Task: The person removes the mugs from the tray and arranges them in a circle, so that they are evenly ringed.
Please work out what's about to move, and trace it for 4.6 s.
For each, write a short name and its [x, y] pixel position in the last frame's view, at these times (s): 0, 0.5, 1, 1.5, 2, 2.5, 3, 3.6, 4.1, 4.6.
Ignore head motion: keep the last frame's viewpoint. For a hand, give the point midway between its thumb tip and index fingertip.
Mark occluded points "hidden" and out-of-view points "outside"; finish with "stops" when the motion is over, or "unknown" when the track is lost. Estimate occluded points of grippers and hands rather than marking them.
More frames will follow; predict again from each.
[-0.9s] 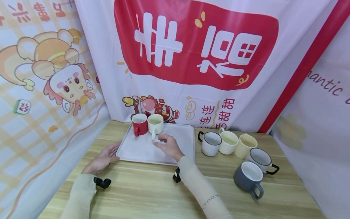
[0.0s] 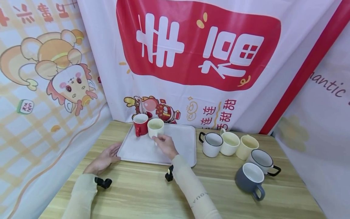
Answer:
cream mug with long loop handle: [156, 128] [157, 139] [170, 144] [200, 155] [225, 167] [228, 171] stops
right hand: [151, 138] [156, 145] [170, 153] [200, 167] [222, 181] [224, 185] [222, 188] [225, 189] [210, 160] [173, 145]

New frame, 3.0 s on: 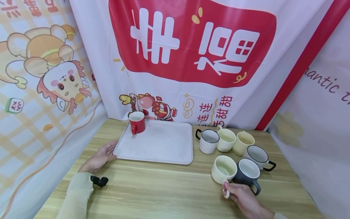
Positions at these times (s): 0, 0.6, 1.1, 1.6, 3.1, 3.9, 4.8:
red mug with white interior: [137, 122] [137, 122] [137, 122] [137, 122] [137, 122] [135, 134] [160, 143]
right hand: [219, 185] [221, 185] [206, 157] [169, 143] [131, 134] [134, 140] [160, 147]

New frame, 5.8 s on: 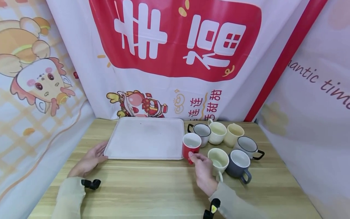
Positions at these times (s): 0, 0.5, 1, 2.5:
red mug with white interior: [191, 147] [193, 148] [197, 148] [201, 149]

